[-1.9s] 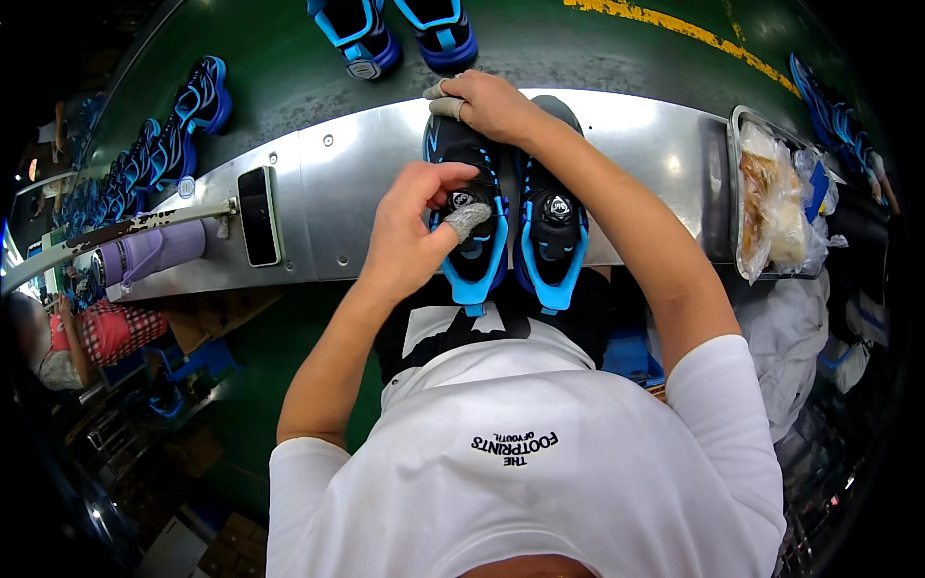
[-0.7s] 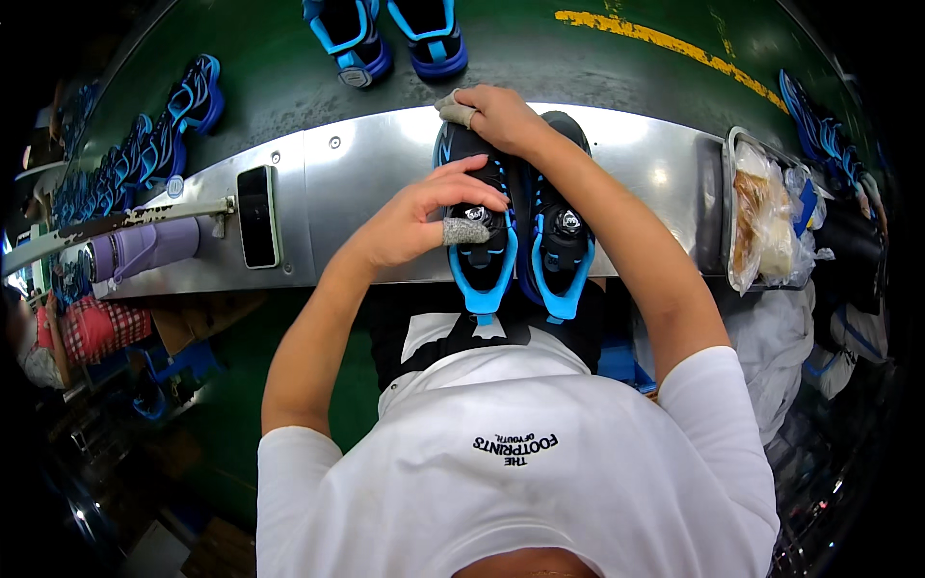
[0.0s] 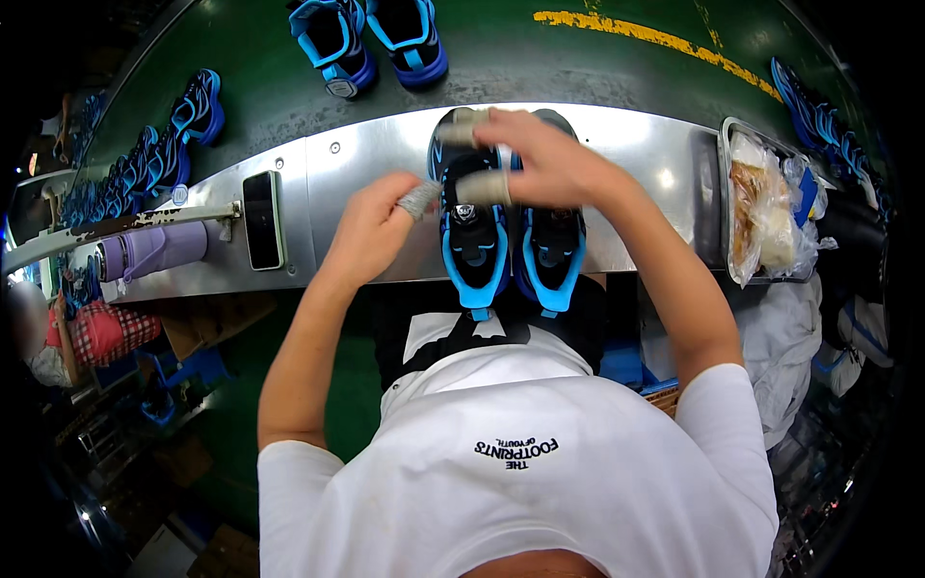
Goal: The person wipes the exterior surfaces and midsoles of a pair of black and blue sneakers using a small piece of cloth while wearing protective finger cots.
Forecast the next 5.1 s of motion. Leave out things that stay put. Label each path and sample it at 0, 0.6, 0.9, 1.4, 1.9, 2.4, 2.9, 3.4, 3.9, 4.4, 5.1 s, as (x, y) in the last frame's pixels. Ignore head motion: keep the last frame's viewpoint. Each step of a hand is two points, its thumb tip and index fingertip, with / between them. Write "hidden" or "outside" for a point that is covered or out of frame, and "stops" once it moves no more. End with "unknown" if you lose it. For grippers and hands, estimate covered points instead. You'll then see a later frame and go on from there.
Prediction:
black and blue sneaker: (470, 214) (460, 213) (460, 212) (465, 212) (484, 163) (442, 28) stops
black and blue sneaker: (551, 220) (551, 220) (551, 220) (551, 220) (550, 183) (494, 18) stops
black and blue sneaker: (332, 43) (332, 43) (332, 43) (332, 43) (332, 43) (289, 45) (348, 138) (381, 201) (389, 205) (375, 209) (400, 217)
black and blue sneaker: (408, 35) (408, 35) (408, 35) (408, 35) (408, 35) (361, 31) (427, 131) (450, 200) (445, 202) (441, 202) (451, 202)
left hand: (431, 199)/(436, 199) (447, 234)/(443, 211) (438, 257)/(442, 254) (456, 264)/(474, 254) (534, 265)/(537, 239) (388, 65)/(373, 35) (436, 198)/(430, 172) (418, 282)/(429, 255) (391, 219)/(398, 173) (421, 210)/(415, 175) (396, 240)/(418, 220)
right hand: (464, 201)/(451, 137) (477, 241)/(460, 186) (474, 234)/(444, 191) (470, 227)/(466, 199) (581, 149)/(570, 141) (583, 169)/(578, 163) (556, 197)/(552, 158) (481, 191)/(445, 156) (478, 213)/(445, 175) (484, 216)/(452, 175) (503, 206)/(467, 167)

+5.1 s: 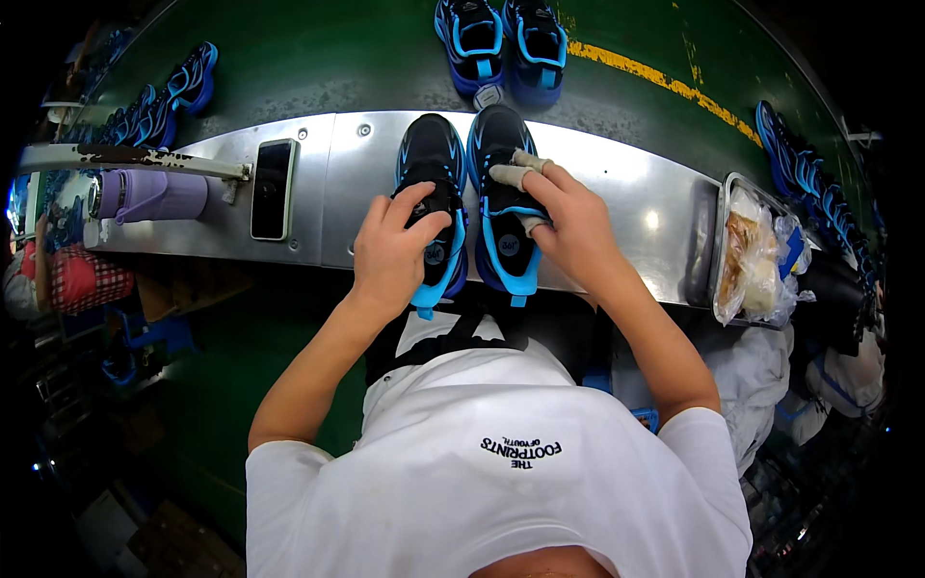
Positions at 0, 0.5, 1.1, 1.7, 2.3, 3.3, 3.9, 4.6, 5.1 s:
black and blue sneaker: (504, 199) (503, 201) (501, 197) (505, 200) (510, 207) (522, 200) stops
left hand: (417, 233)/(445, 217) (426, 239)/(453, 202) (439, 245)/(452, 193) (443, 226)/(457, 208) (439, 231)/(450, 200) (522, 242)/(536, 233) stops
right hand: (529, 219)/(506, 174) (512, 220)/(494, 182) (496, 240)/(493, 220) (505, 214)/(491, 200) (507, 213)/(496, 194) (520, 207)/(496, 160) (522, 226)/(494, 184) (519, 219)/(495, 178) (510, 222)/(493, 183)

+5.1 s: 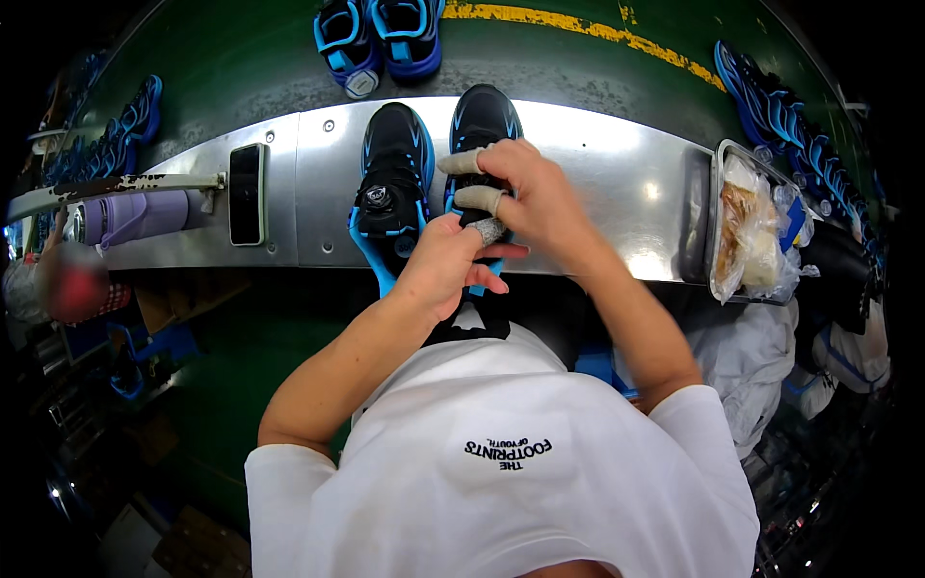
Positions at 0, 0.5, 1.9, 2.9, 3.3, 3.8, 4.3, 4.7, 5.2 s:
left hand: (487, 231)/(506, 222) (491, 228)/(509, 226) (393, 224)/(398, 170) (392, 225)/(387, 181) (386, 223)/(399, 180) (395, 219)/(399, 185) (364, 199)/(360, 201) (382, 220)/(385, 198) (382, 235)/(410, 232)
right hand: (469, 209)/(447, 169) (467, 199)/(457, 154) (414, 140)/(403, 126) (411, 148)/(402, 130) (406, 151)/(396, 133) (408, 155)/(393, 136) (406, 238)/(392, 187) (411, 232)/(397, 174) (399, 224)/(372, 208)

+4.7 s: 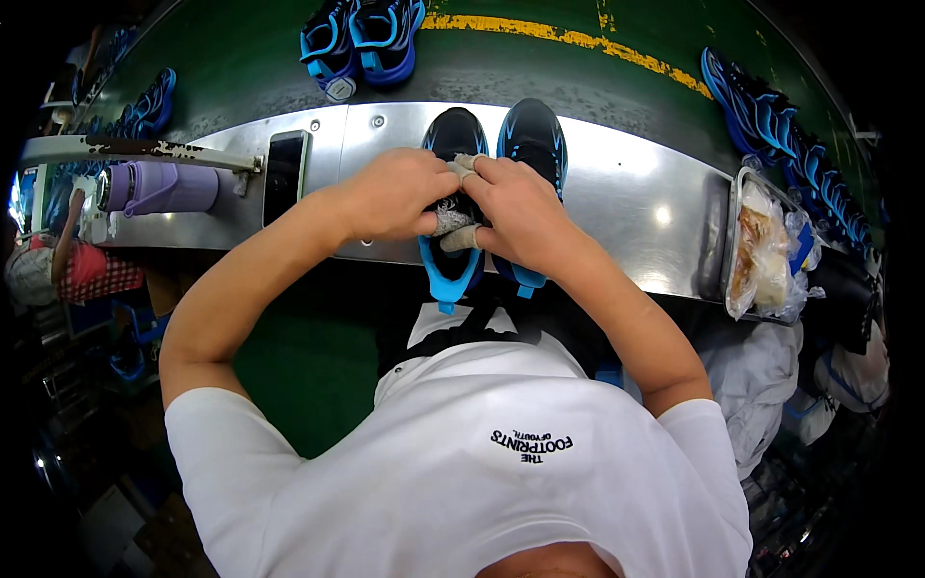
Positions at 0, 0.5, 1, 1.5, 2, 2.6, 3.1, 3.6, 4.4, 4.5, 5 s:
black and blue sneaker: (452, 205) (455, 203) (459, 203) (456, 199) (456, 202) (460, 204) (461, 203) (472, 159) (383, 26) stops
black and blue sneaker: (530, 191) (530, 191) (530, 191) (530, 191) (530, 191) (530, 191) (530, 191) (539, 173) (453, 12) stops
black and blue sneaker: (727, 101) (727, 101) (727, 101) (727, 101) (727, 101) (727, 101) (727, 101) (727, 101) (727, 101) (723, 77) (536, 144)
black and blue sneaker: (763, 118) (763, 118) (763, 118) (763, 118) (763, 118) (763, 118) (763, 118) (763, 118) (739, 98) (733, 96) (661, 156)
left hand: (435, 215)/(440, 194) (435, 230)/(459, 230) (442, 233)/(464, 228) (430, 198)/(423, 200) (455, 210)/(435, 203) (428, 250)/(436, 248) (439, 256)/(454, 244) (523, 246)/(520, 215) (484, 201)/(497, 167) (484, 204)/(497, 169) (524, 182)/(500, 128)
right hand: (463, 230)/(456, 172) (455, 220)/(429, 202) (447, 220)/(435, 196) (448, 237)/(450, 168) (457, 229)/(459, 178) (458, 218)/(424, 183) (452, 218)/(434, 191) (564, 162)/(550, 143) (720, 129)/(735, 106) (710, 131)/(727, 119) (549, 243)/(563, 219)

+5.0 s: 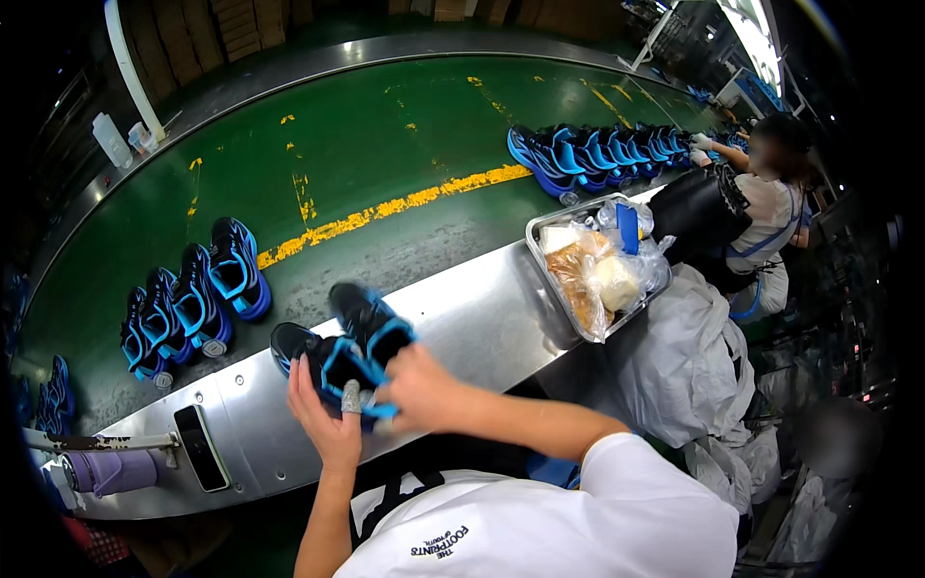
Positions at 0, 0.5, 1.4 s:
black and blue sneaker: (318, 368) (321, 392) (340, 396)
black and blue sneaker: (376, 335) (379, 381) (388, 380)
left hand: (342, 389)/(302, 361) (338, 409)/(338, 381) (374, 405)/(372, 387)
right hand: (386, 423)/(387, 397) (384, 381)/(358, 357) (415, 380)/(384, 372)

